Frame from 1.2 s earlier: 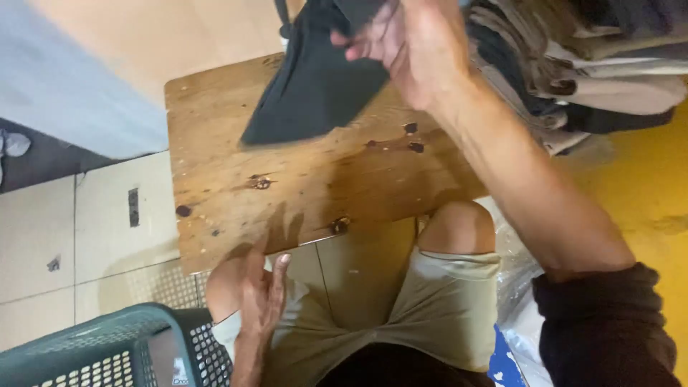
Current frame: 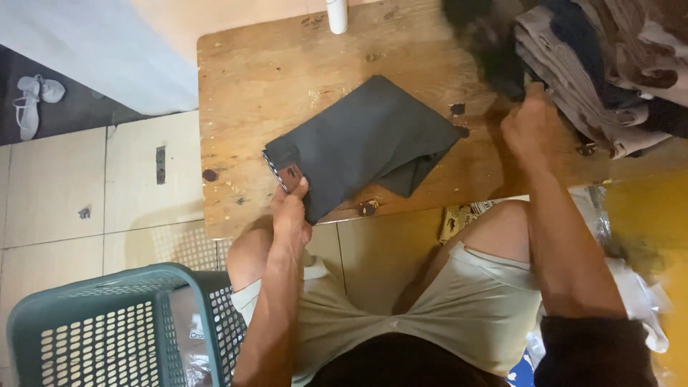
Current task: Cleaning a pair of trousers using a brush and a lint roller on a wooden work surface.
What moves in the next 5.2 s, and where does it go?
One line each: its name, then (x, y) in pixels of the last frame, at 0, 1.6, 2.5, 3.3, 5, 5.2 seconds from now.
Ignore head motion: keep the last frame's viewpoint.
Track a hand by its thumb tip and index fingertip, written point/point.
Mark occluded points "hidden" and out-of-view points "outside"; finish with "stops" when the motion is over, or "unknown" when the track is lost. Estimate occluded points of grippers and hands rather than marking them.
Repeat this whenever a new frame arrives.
dark grey trousers: (360, 140) (386, 135) (330, 122) (372, 138) (357, 119) (379, 117)
feather duster with green handle: (503, 65) (354, 146) (475, 112) (499, 131) (521, 44) (545, 45)
left hand: (308, 176)/(299, 168) (241, 184)/(288, 169) (306, 127)/(292, 107) (273, 178)/(259, 166) (253, 183)/(242, 164) (250, 179)/(239, 171)
right hand: (520, 112)/(525, 98) (391, 220)/(383, 193) (439, 131)/(427, 138) (462, 163)/(459, 161) (556, 13)/(567, 7) (515, 38)/(568, 4)

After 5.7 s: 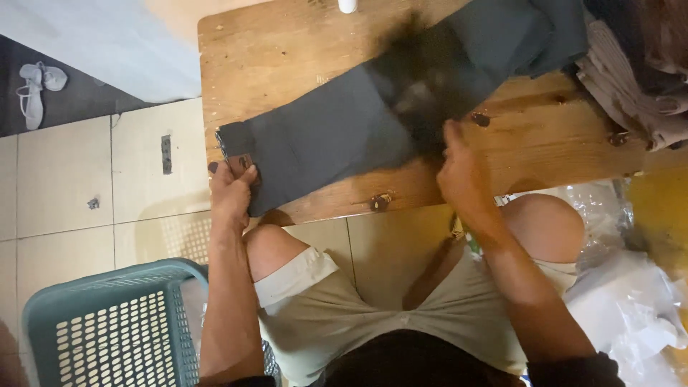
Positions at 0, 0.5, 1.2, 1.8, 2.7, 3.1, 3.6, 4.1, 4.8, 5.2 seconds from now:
dark grey trousers: (365, 118) (401, 96) (376, 101) (385, 100) (360, 105) (394, 95) (380, 97) (382, 99) (381, 89) (381, 99)
feather duster with green handle: (432, 124) (371, 134) (397, 118) (474, 74) (404, 118) (379, 123) (285, 189) (297, 186) (510, 69) (376, 158)
left hand: (252, 167)/(248, 162) (242, 164)/(241, 162) (368, 159)/(352, 125) (366, 163)/(351, 127) (367, 163)/(351, 127) (366, 172)/(350, 128) (380, 172)/(366, 125) (390, 166)/(366, 125) (357, 137)/(350, 130) (304, 142)/(309, 133)
right hand: (454, 157)/(446, 125) (404, 176)/(383, 161) (425, 157)/(407, 154) (473, 114)/(473, 84) (418, 142)/(408, 125) (403, 147)/(390, 125) (322, 184)/(299, 172) (329, 185)/(315, 175) (510, 90)/(501, 100) (403, 173)/(401, 169)

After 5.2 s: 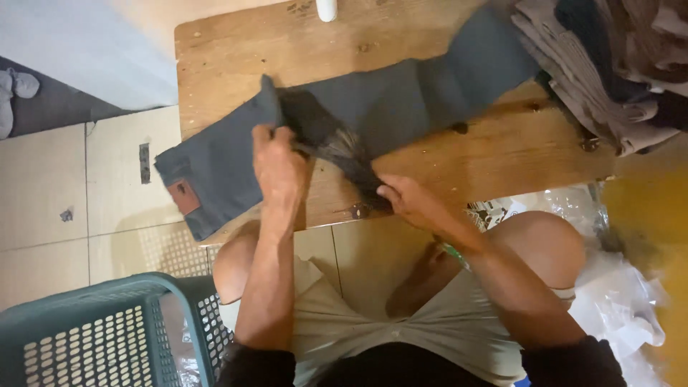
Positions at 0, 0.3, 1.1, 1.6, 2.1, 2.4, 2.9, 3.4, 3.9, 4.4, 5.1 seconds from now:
dark grey trousers: (360, 108) (318, 123) (320, 119) (316, 119) (321, 116) (315, 118) (318, 122) (322, 128) (345, 109) (391, 112) (359, 99)
feather duster with green handle: (357, 167) (454, 112) (425, 136) (429, 142) (461, 105) (389, 115) (412, 99) (444, 85) (521, 86) (597, 98) (476, 59)
left hand: (284, 151)/(289, 143) (251, 160)/(250, 154) (344, 160)/(307, 135) (326, 158)/(289, 135) (328, 158)/(294, 135) (342, 161)/(310, 132) (366, 163)/(338, 129) (366, 156)/(363, 139) (315, 183)/(300, 165) (193, 146)/(214, 111) (285, 151)/(259, 118)
right hand: (383, 181)/(381, 177) (454, 153)/(459, 114) (450, 181)/(446, 146) (461, 184)/(450, 157) (451, 132)/(464, 131) (379, 146)/(386, 141) (393, 121)/(402, 115) (429, 94)/(432, 97) (529, 75)/(536, 63) (649, 84)/(633, 65) (475, 74)/(483, 61)

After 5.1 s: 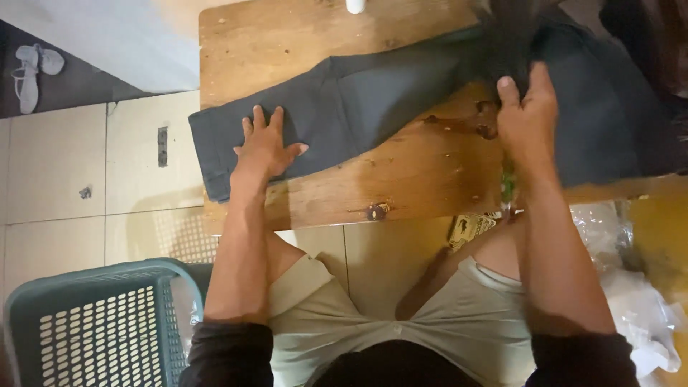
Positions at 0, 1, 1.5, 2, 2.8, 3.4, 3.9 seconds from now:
dark grey trousers: (382, 97) (383, 96) (390, 97) (395, 103) (389, 104) (381, 104) (368, 107)
feather duster with green handle: (511, 62) (641, 101) (647, 96) (503, 117) (315, 145) (319, 157) (414, 139)
left hand: (303, 146)/(279, 110) (327, 138)/(287, 100) (326, 139)/(289, 103) (325, 148)/(300, 106) (271, 88)/(236, 82) (309, 88)/(292, 57) (344, 124)/(320, 88)
right hand: (508, 79)/(518, 65) (581, 121)/(677, 99) (632, 117)/outside unknown

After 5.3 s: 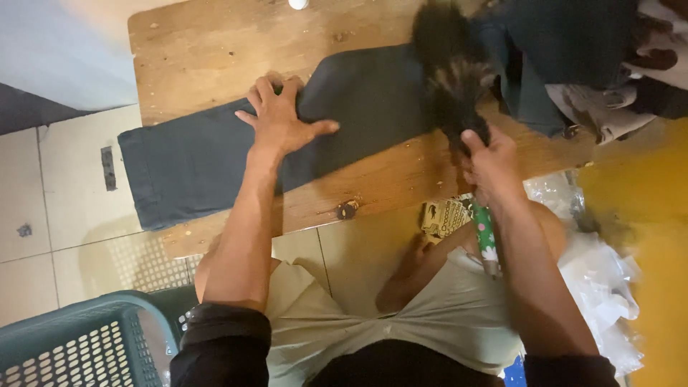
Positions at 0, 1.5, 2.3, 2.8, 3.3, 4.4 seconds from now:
dark grey trousers: (349, 108) (321, 108) (331, 106) (342, 103) (329, 107) (327, 117)
feather duster with green handle: (460, 108) (460, 54) (429, 115) (490, 106) (399, 89) (419, 109)
left hand: (331, 130)/(305, 92) (325, 130)/(305, 86) (329, 124)/(304, 85) (329, 126)/(305, 90) (329, 124)/(304, 87) (310, 106)/(297, 83)
right hand: (468, 131)/(466, 126) (470, 79)/(480, 58) (454, 148)/(448, 144) (481, 142)/(488, 118) (407, 131)/(401, 104) (443, 177)/(451, 174)

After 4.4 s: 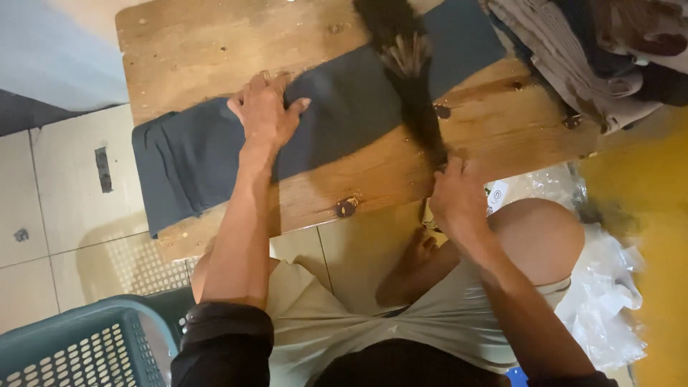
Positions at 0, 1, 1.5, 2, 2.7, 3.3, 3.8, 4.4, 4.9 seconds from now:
dark grey trousers: (323, 113) (199, 304) (232, 342) (247, 290) (290, 150) (331, 119) (339, 123) (337, 109) (345, 122)
feather duster with green handle: (417, 102) (288, 166) (216, 145) (490, 171) (428, 112) (504, 38) (499, 54) (525, 83) (541, 26)
left hand: (305, 102)/(291, 78) (50, 373)/(27, 363) outside unknown
right hand: (443, 171)/(451, 168) (364, 195)/(353, 172) (283, 179)/(259, 157) (444, 241)/(455, 216) (390, 201)/(373, 180) (468, 68)/(481, 64) (486, 85)/(521, 58) (490, 15)/(503, 4) (523, 30)/(529, 9)

